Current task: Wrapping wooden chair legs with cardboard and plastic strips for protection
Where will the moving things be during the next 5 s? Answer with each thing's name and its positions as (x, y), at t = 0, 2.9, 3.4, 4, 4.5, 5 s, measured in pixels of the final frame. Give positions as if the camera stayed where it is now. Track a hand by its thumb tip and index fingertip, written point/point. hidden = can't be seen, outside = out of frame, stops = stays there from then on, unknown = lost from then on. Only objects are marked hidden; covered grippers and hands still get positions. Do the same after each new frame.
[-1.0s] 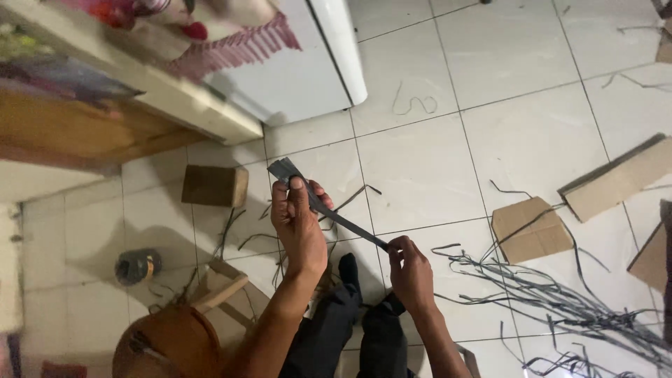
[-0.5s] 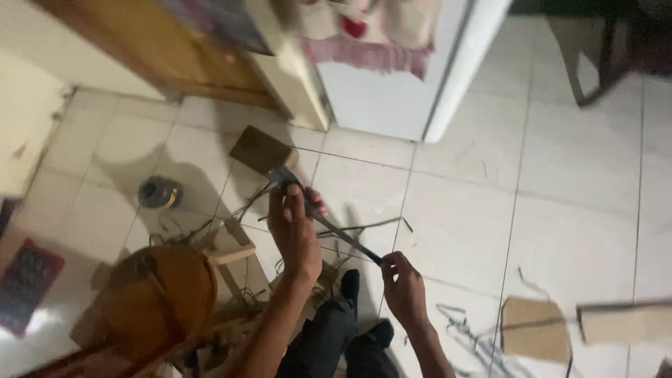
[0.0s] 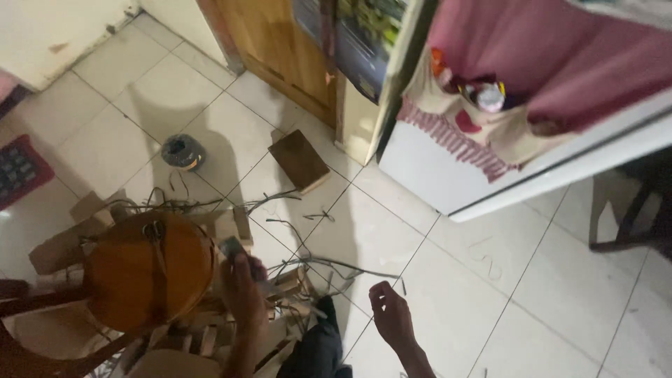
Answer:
wide black plastic strip: (237, 255) (242, 163) (223, 171) (198, 152) (192, 160) (205, 159)
left hand: (239, 257)/(247, 260) (244, 161)/(253, 159) (221, 168)/(224, 172) (193, 160)/(199, 161) (186, 156)/(188, 156) (196, 152)/(200, 151)

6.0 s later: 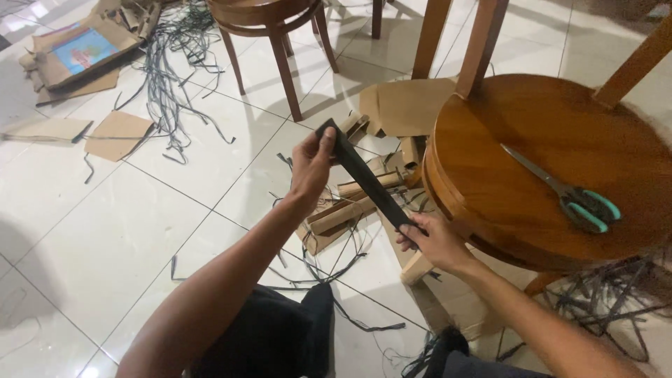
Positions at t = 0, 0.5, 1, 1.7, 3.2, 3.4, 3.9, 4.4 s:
wide black plastic strip: (368, 181) (374, 185) (359, 219) (373, 212) (371, 214) (377, 185) (285, 149) (318, 155)
thin black plastic strip: hidden hidden hidden hidden hidden (412, 177) (511, 210) (545, 175)
left hand: (333, 130)/(341, 136) (318, 131)/(323, 141) (376, 186)/(370, 184) (380, 195)/(376, 193) (382, 194)/(379, 192) (364, 172)/(366, 170) (271, 136)/(267, 135) (317, 146)/(317, 140)
right hand: (403, 227)/(401, 232) (437, 240)/(434, 245) (374, 211)/(381, 199) (389, 193)/(393, 197) (392, 189)/(394, 193) (422, 175)/(423, 176) (606, 152)/(597, 161) (532, 157)/(543, 161)

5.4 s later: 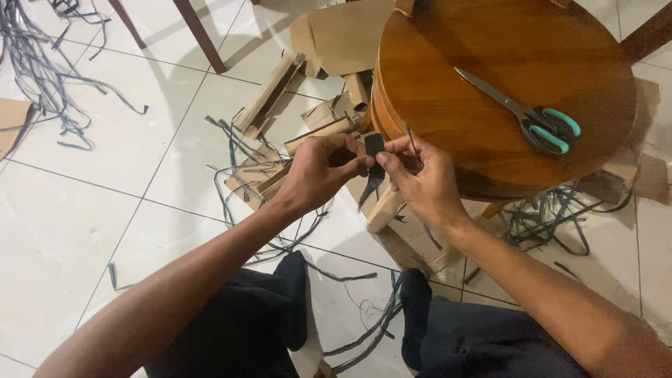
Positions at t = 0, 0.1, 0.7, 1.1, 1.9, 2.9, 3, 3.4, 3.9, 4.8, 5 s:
wide black plastic strip: (374, 168) (375, 170) (371, 179) (311, 125) (367, 173) hidden hidden hidden hidden (343, 189) (348, 186)
thin black plastic strip: (418, 168) (418, 168) (409, 163) (451, 183) (458, 156) (430, 216) (436, 212) (428, 257) (418, 241) (394, 278) (388, 286)
left hand: (374, 162)/(370, 161) (372, 161)/(368, 160) (369, 160)/(368, 158) (291, 123)/(294, 120) (376, 173)/(374, 174) unknown
right hand: (375, 156)/(379, 155) (375, 155)/(380, 155) (378, 154)/(381, 154) (448, 128)/(452, 131) (480, 158)/(477, 155) (451, 226)/(456, 218) (464, 214)/(471, 210) (451, 221)/(466, 220) (416, 240)/(414, 242) (356, 296)/(361, 294) (357, 310)/(357, 307)

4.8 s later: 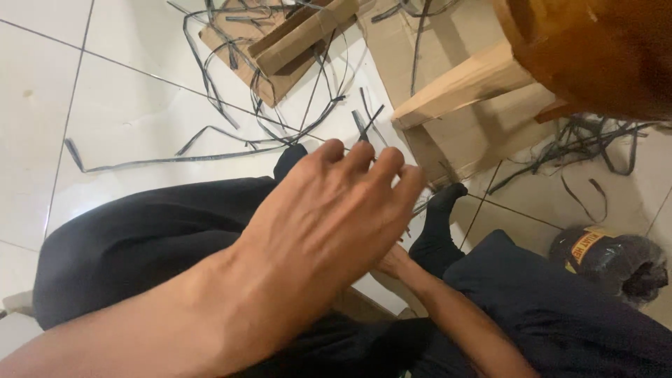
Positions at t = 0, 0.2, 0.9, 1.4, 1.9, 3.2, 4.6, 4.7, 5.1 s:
wide black plastic strip: (368, 126) (374, 119) (440, 94) (432, 142) (442, 127) (439, 122) (422, 118) (427, 122) (427, 108)
thin black plastic strip: (403, 214) (395, 224) (422, 277) stops
thin black plastic strip: hidden hidden (457, 78) (473, 94) (486, 86) (480, 87) (468, 107) (469, 100) (479, 79)
left hand: (364, 205)/(382, 179) (351, 182)/(386, 151) (445, 100)/(438, 106) (440, 112)/(425, 111) (436, 101)/(428, 102) (415, 136)/(417, 133) (407, 103)/(408, 92) (405, 105)/(409, 94) (404, 76)/(411, 84)
right hand: (357, 229)/(362, 226) (357, 241)/(357, 237) (449, 110)/(432, 134) (441, 122)/(442, 112) (451, 109)/(449, 116) (444, 115)/(454, 110) (447, 110)/(447, 121) (451, 105)/(447, 117) (456, 99)/(454, 84)

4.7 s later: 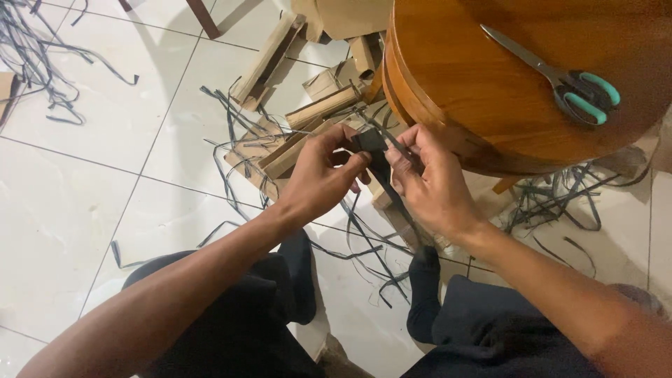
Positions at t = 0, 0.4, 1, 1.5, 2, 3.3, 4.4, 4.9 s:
wide black plastic strip: (378, 163) (375, 154) (376, 162) (375, 165) (370, 169) (239, 96) (387, 173) (385, 174)
thin black plastic strip: (399, 147) (403, 135) (405, 156) (405, 151) (399, 155) (503, 134) (428, 136) (424, 135)
left hand: (363, 154)/(366, 147) (358, 136)/(365, 141) (364, 157)/(364, 151) (369, 154)/(367, 150) (374, 158)/(364, 154) (188, 58)/(185, 54) (383, 159)/(380, 146) (387, 151)/(383, 147)
right hand: (388, 150)/(389, 158) (391, 147)/(390, 139) (382, 159)/(385, 154) (387, 150)/(387, 155) (380, 154)/(383, 154) (627, 80)/(600, 95) (395, 154)/(398, 145) (395, 147)/(398, 153)

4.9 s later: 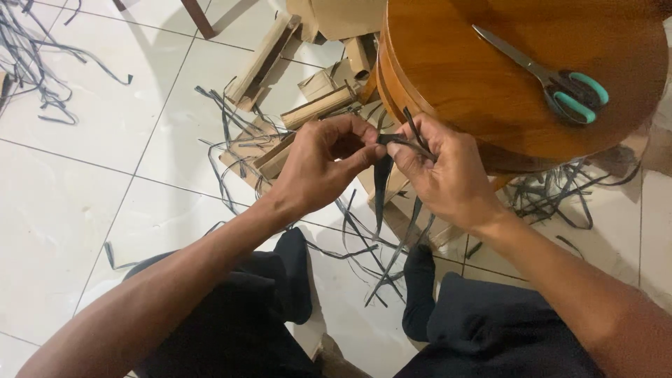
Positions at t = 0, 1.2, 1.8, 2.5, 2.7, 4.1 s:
wide black plastic strip: (381, 173) (189, 99) (429, 211) (374, 210) (369, 229) (369, 229)
thin black plastic strip: (418, 134) (492, 167) (435, 127) (461, 117) (438, 114) (376, 133)
left hand: (382, 150)/(378, 146) (179, 92)/(174, 87) (423, 214)/(422, 211) (364, 200)/(358, 195) (355, 195)/(344, 179) (363, 124)/(362, 124)
right hand: (390, 146)/(393, 152) (503, 91)/(515, 87) (399, 140)/(409, 129) (436, 119)/(444, 114) (432, 128)/(438, 126) (381, 133)/(374, 138)

